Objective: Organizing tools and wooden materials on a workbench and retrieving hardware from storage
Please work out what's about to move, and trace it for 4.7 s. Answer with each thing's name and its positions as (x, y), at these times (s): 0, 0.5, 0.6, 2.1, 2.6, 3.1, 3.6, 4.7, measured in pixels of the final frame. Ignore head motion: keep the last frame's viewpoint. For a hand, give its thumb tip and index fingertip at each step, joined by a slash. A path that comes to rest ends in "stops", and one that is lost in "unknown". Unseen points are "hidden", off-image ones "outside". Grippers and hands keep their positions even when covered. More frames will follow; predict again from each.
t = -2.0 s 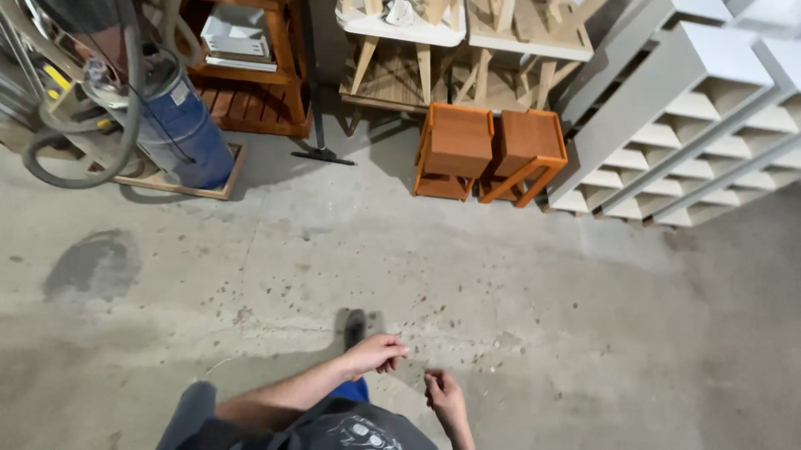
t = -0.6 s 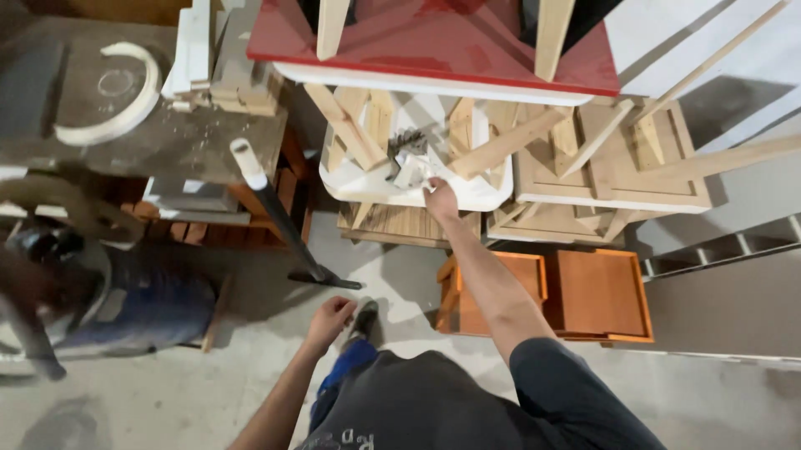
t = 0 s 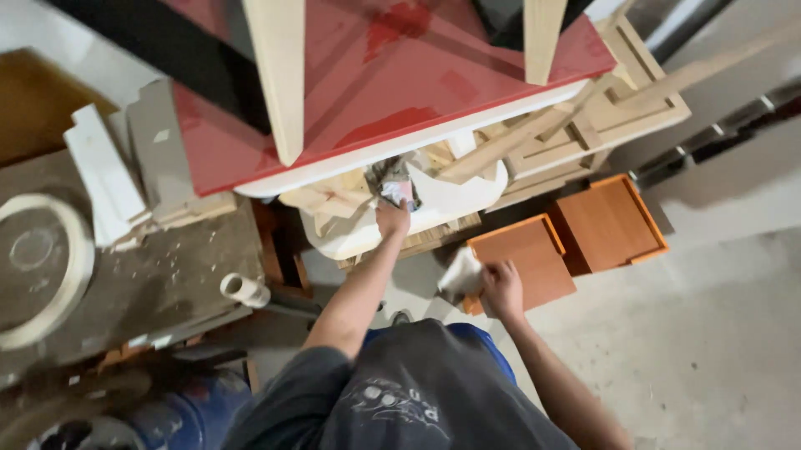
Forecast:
grey work gloves: (386, 174) (394, 173) (403, 184) outside outside outside outside outside
white dust mask: (461, 274) (514, 382) (526, 398) hidden hidden outside outside outside
crumpled white and pink paper: (397, 193) (402, 180) (413, 190) outside outside outside outside outside
left hand: (403, 201)/(383, 202) (413, 189)/(400, 181) (427, 198)/(410, 186) outside outside outside outside outside
right hand: (483, 271)/(486, 266) (530, 395)/(526, 393) (538, 405)/(535, 402) outside outside outside outside outside

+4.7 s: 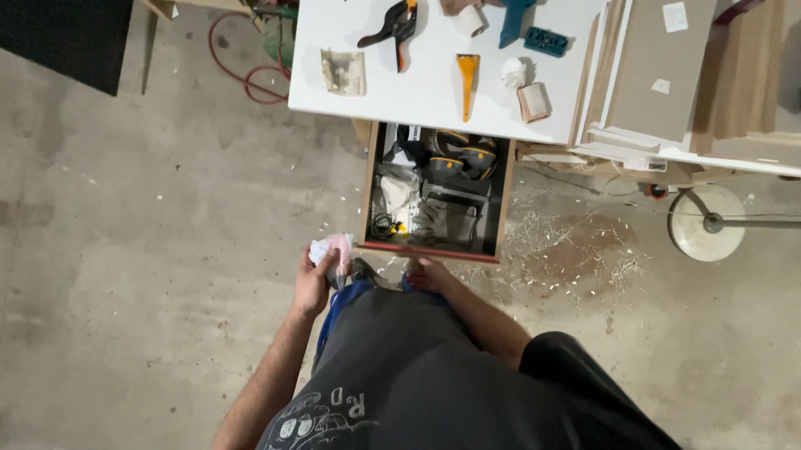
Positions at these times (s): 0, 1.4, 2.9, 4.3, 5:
crumpled white and pink paper: (332, 251) (352, 252) (470, 97) outside outside
left hand: (336, 249)/(328, 245) (356, 252)/(347, 244) (465, 79)/(458, 82) outside outside
right hand: (415, 256)/(416, 257) (454, 137)/(461, 124) (466, 102)/(473, 99) outside outside

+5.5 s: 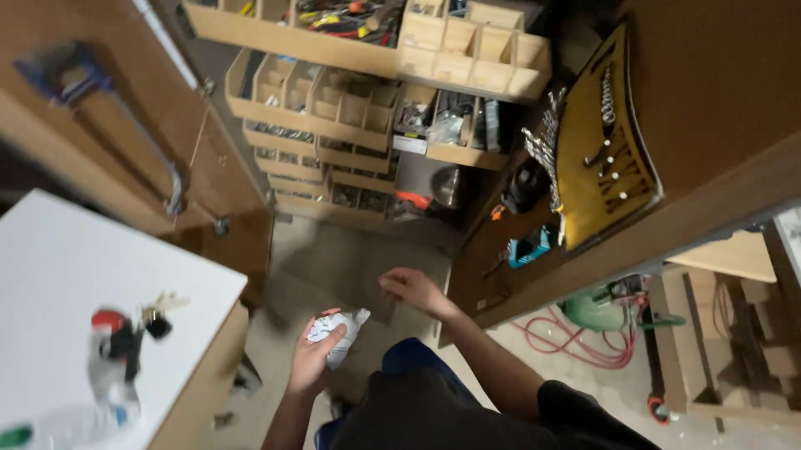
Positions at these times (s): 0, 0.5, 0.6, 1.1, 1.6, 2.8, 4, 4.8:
crumpled white and pink paper: (338, 333) (347, 209) (349, 191) (368, 162) (376, 199) (736, 437) outside outside
small wooden box of dowels: (458, 48) (458, 48) (458, 48) (458, 70) (430, 214) outside outside outside
left hand: (342, 326)/(338, 312) (351, 203)/(351, 197) (353, 187)/(355, 180) (372, 160)/(376, 153) (369, 204)/(395, 201) (750, 434)/(751, 421) outside outside
right hand: (382, 281)/(378, 284) (421, 151)/(422, 157) (433, 118)/(431, 127) (447, 99)/(459, 89) (418, 265)/(424, 261) outside outside outside

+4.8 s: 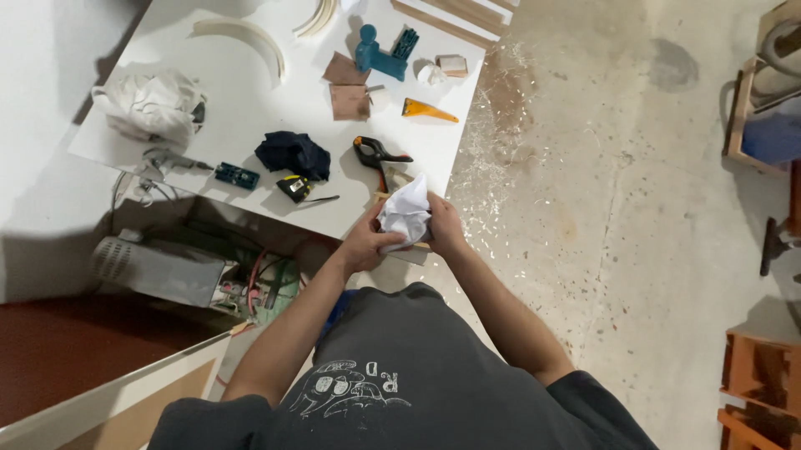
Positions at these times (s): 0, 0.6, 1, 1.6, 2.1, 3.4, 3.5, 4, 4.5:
crumpled white and pink paper: (405, 212) (409, 204) (389, 217) (394, 212) (403, 214) (399, 204) (400, 201) (408, 186) (410, 188)
left hand: (410, 239)/(400, 200) (383, 197)/(390, 191) (364, 208)/(368, 205) (391, 202)/(388, 195) (406, 204)/(407, 194) (388, 184)/(379, 170) (378, 177)/(364, 165) (395, 202)/(384, 159) (375, 180)/(372, 174)
right hand: (424, 194)/(416, 204) (435, 186)/(424, 197) (409, 215)/(413, 208) (416, 208)/(418, 195) (423, 221)/(416, 212) (420, 218)/(417, 207) (422, 213)/(418, 203) (422, 205)/(423, 204) (437, 196)/(431, 205)

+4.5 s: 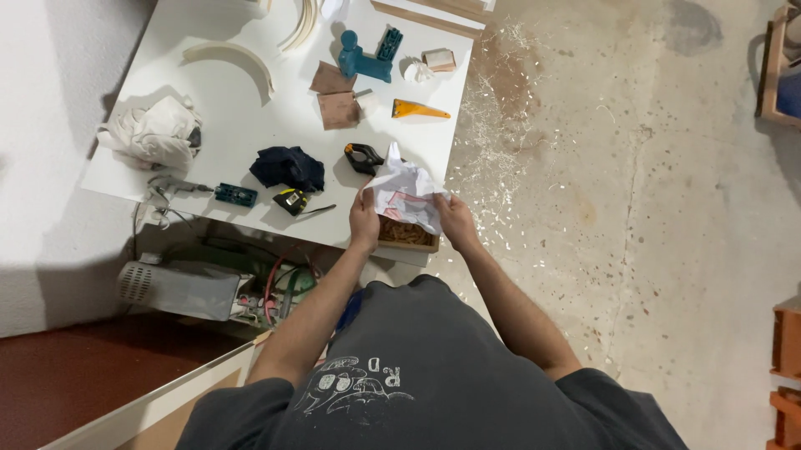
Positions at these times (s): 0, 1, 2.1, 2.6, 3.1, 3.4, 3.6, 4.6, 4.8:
crumpled white and pink paper: (405, 191) (414, 227) (402, 414) outside outside outside outside outside outside
small wooden box of dowels: (407, 233) hidden (397, 315) outside outside outside outside outside outside
left hand: (368, 187)/(367, 180) (430, 262)/(413, 210) (378, 395)/(390, 404) outside outside outside outside outside outside
right hand: (433, 197)/(429, 206) (419, 220)/(413, 225) (435, 279)/(424, 285) outside outside outside outside outside outside

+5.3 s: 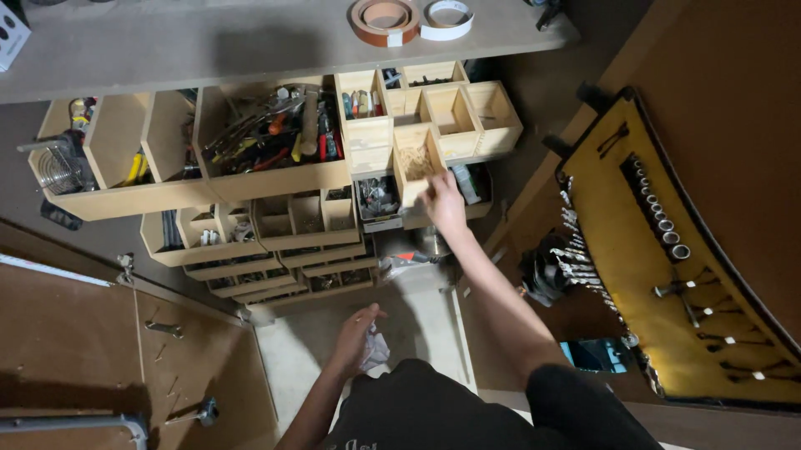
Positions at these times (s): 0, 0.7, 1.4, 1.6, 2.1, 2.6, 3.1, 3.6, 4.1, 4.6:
crumpled white and pink paper: (374, 349) (445, 390) outside outside outside outside outside outside outside outside
small wooden box of dowels: (418, 162) (414, 116) hidden hidden hidden hidden hidden hidden hidden hidden
left hand: (374, 307)/(385, 318) (436, 365)/(449, 371) outside outside outside outside outside outside outside outside
right hand: (423, 193)/(427, 179) (433, 408)/(445, 367) outside outside outside outside outside outside outside outside

